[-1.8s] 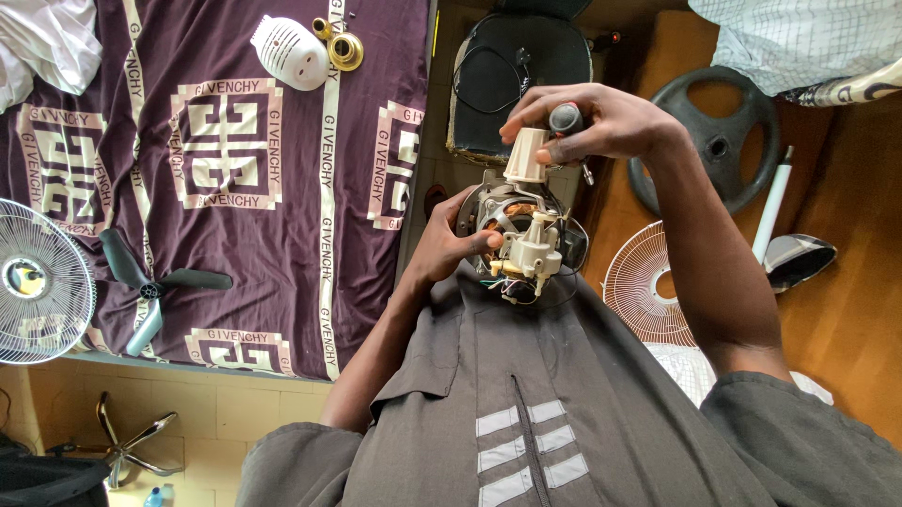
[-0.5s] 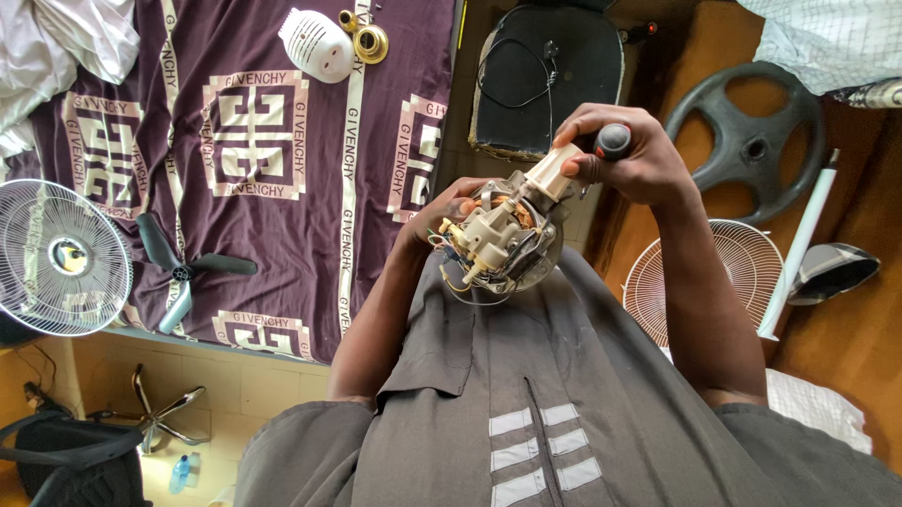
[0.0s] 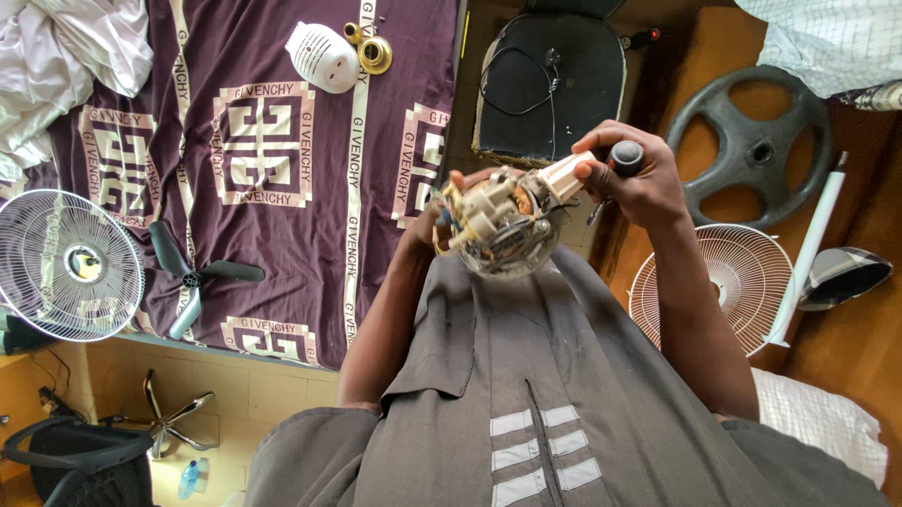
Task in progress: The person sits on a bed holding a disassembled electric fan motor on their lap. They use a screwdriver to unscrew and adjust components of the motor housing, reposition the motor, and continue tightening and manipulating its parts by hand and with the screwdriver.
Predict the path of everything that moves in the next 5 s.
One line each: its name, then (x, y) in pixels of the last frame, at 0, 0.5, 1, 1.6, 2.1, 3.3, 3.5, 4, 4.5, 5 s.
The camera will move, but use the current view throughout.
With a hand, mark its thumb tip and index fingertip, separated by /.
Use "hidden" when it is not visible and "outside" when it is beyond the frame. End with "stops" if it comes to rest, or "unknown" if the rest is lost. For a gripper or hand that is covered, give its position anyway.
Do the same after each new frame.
fan motor assembly: (505, 218) (490, 194) (487, 195) (500, 217) (493, 220) (502, 220) (502, 222) (499, 217) (500, 215) (507, 212)
black and red screwdriver: (623, 162) (627, 201) (620, 221) (600, 211) (583, 227) (595, 220) (592, 237) (593, 226) (592, 218) (602, 207)
left hand: (436, 203)/(521, 165) (431, 150)/(479, 140) (429, 141)/(475, 138) (445, 176)/(488, 179) (446, 171)/(483, 171) (453, 173)/(492, 177) (459, 174)/(495, 175) (454, 166)/(491, 173) (454, 166)/(489, 176) (467, 164)/(500, 171)
right hand: (579, 168)/(579, 153) (580, 191)/(591, 175) (566, 225)/(591, 180) (553, 207)/(560, 185) (548, 226)/(553, 211) (560, 212)/(560, 196) (557, 227)/(557, 215) (557, 215)/(558, 201) (556, 212)/(555, 198) (569, 206)/(567, 190)

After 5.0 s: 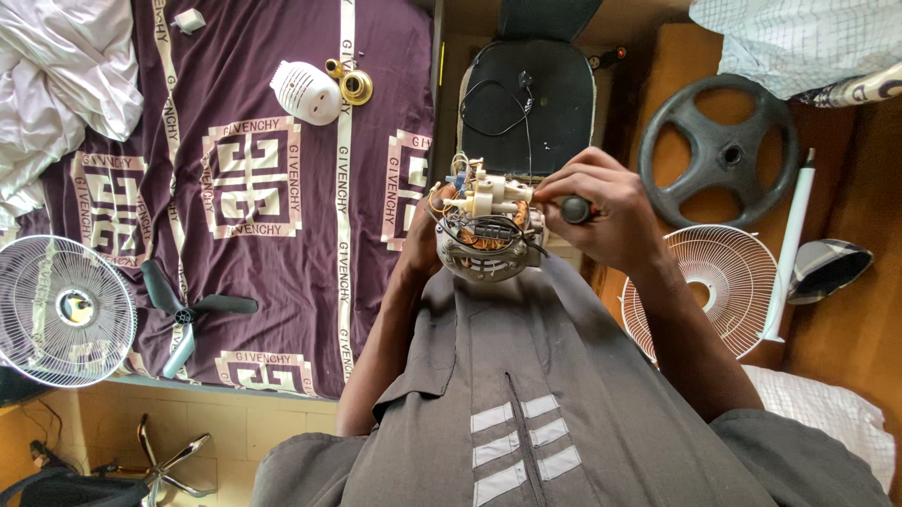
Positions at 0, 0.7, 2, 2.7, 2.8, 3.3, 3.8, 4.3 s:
fan motor assembly: (488, 223) (485, 224) (490, 227) (486, 223) (490, 226) (498, 229) (494, 199) (466, 220)
black and red screwdriver: (576, 210) (574, 225) (586, 230) (577, 232) (583, 237) (597, 228) (640, 196) (670, 199)
left hand: (446, 180)/(479, 185) (441, 184)/(478, 186) (448, 195)/(477, 194) (446, 194)/(473, 192) (446, 199)/(474, 196) (458, 204)/(479, 202) (453, 198)/(457, 178) (411, 205)/(434, 183)
right hand: (546, 212)/(541, 196) (539, 224)/(539, 209) (544, 219)/(548, 210) (537, 229)/(541, 214) (542, 227)/(548, 214) (555, 217)/(558, 208) (600, 181)/(603, 170) (637, 176)/(634, 158)

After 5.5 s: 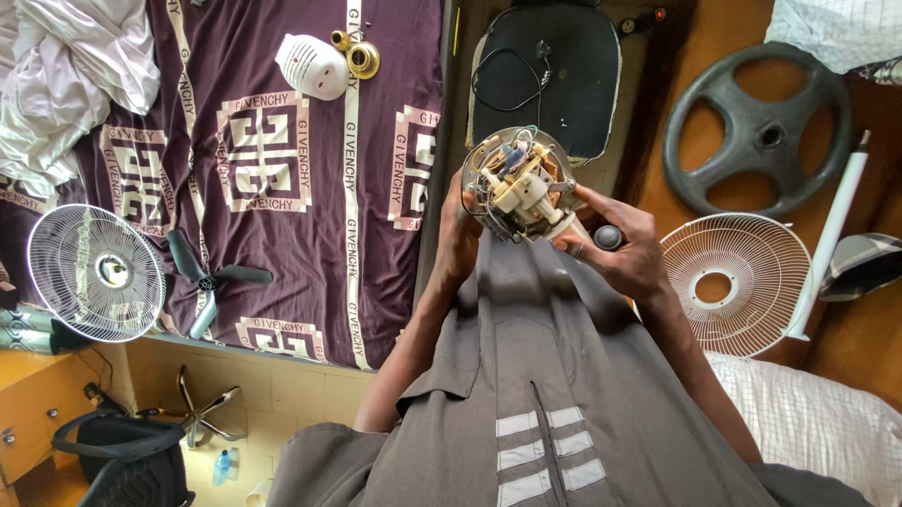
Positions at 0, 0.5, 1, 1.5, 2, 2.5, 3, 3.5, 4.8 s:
fan motor assembly: (519, 187) (494, 198) (478, 209) (467, 208) (473, 204) (481, 201) (461, 216) (510, 211) (511, 182)
black and red screwdriver: (607, 238) (579, 264) (571, 226) (540, 202) (541, 198) (584, 179) (625, 157) (574, 113) (597, 177)
left hand: (464, 184)/(491, 154) (448, 184)/(481, 157) (434, 182)/(465, 179) (417, 187)/(458, 165) (421, 189)/(464, 167) (421, 183)/(459, 160) (404, 192)/(441, 177) (473, 175)/(504, 174) (459, 163)/(500, 144)
right hand: (561, 243)/(574, 185) (538, 271)/(550, 203) (520, 214)/(525, 188) (493, 199)/(494, 174) (498, 196)/(498, 167) (536, 166)/(539, 149) (588, 131)/(596, 126) (548, 96)/(561, 86) (558, 171)/(553, 155)

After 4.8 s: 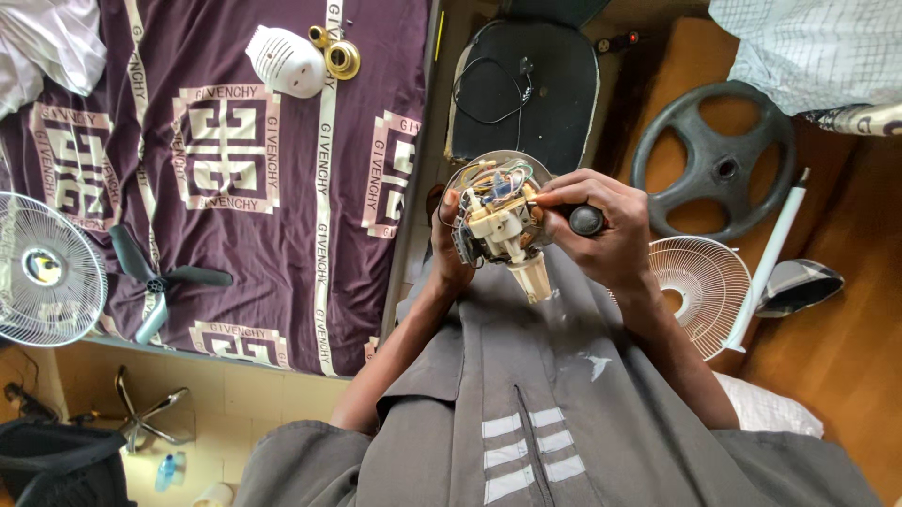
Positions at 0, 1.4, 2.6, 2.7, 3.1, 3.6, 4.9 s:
fan motor assembly: (499, 214) (473, 225) (460, 221) (459, 219) (457, 217) (458, 218) (467, 217)
black and red screwdriver: (585, 221) (547, 244) (523, 252) (520, 252) (517, 251) (518, 248) (586, 239)
left hand: (448, 190)/(487, 170) (419, 193)/(465, 180) (410, 193)/(443, 175) (411, 191)/(443, 175) (412, 189)/(444, 178) (411, 187)/(445, 179) (409, 186)/(458, 177)
right hand: (547, 210)/(544, 196) (511, 230)/(513, 217) (495, 231)/(496, 217) (493, 231)/(492, 218) (491, 228)/(493, 216) (492, 227)/(492, 214) (551, 222)/(549, 191)

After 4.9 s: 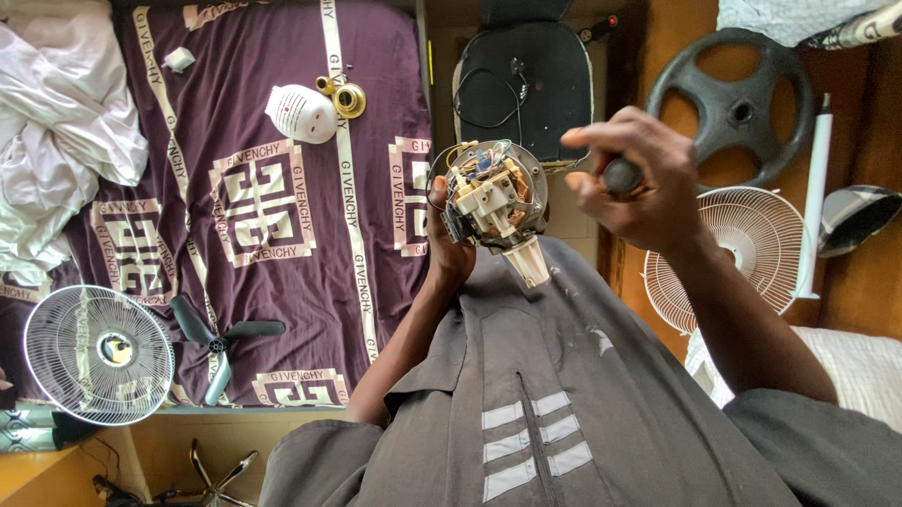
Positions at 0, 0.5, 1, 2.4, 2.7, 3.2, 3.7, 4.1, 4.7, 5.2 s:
black and red screwdriver: (617, 175) (753, 123) (680, 207) (656, 224) (653, 230) (650, 222) (645, 216) (651, 219) (644, 220) (628, 232)
left hand: (433, 181)/(477, 167) (440, 180)/(476, 163) (439, 184)/(478, 167) (448, 197)/(486, 178) stops
right hand: (579, 170)/(570, 137) (694, 129)/(722, 107) (685, 253)/(709, 165) (652, 272)/(672, 193) (650, 276)/(675, 198) (647, 267)/(661, 196) (642, 267)/(656, 195) (649, 268)/(665, 197) (644, 267)/(658, 196) (617, 276)/(631, 211)

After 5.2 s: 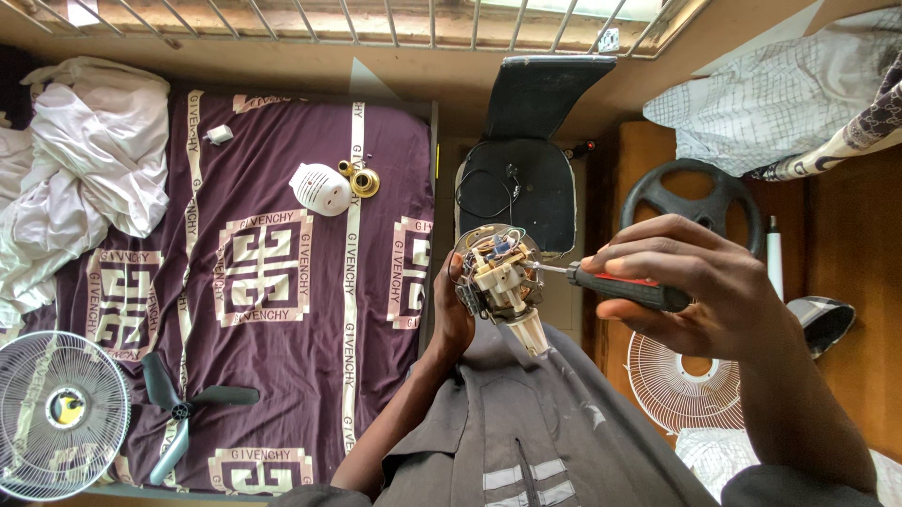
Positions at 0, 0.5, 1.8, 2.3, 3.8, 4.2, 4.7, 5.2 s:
fan motor assembly: (500, 276) (503, 273) (513, 281) stops
black and red screwdriver: (615, 286) (602, 275) (638, 282) (627, 298) (605, 293) (592, 301) (616, 330) (593, 299)
left hand: (452, 260)/(478, 248) (456, 251)/(483, 243) (479, 296)/(478, 232) (474, 294)/(488, 250) (422, 293)/(488, 252) (405, 287)/(484, 249) (396, 290)/(487, 252) (397, 290)/(485, 253)
right hand: (606, 326)/(616, 267) (598, 306)/(596, 258) (634, 318)/(643, 267) (629, 334)/(623, 281) (606, 324)/(583, 262) (602, 336)/(562, 270) (629, 355)/(579, 297) (607, 333)/(562, 265)

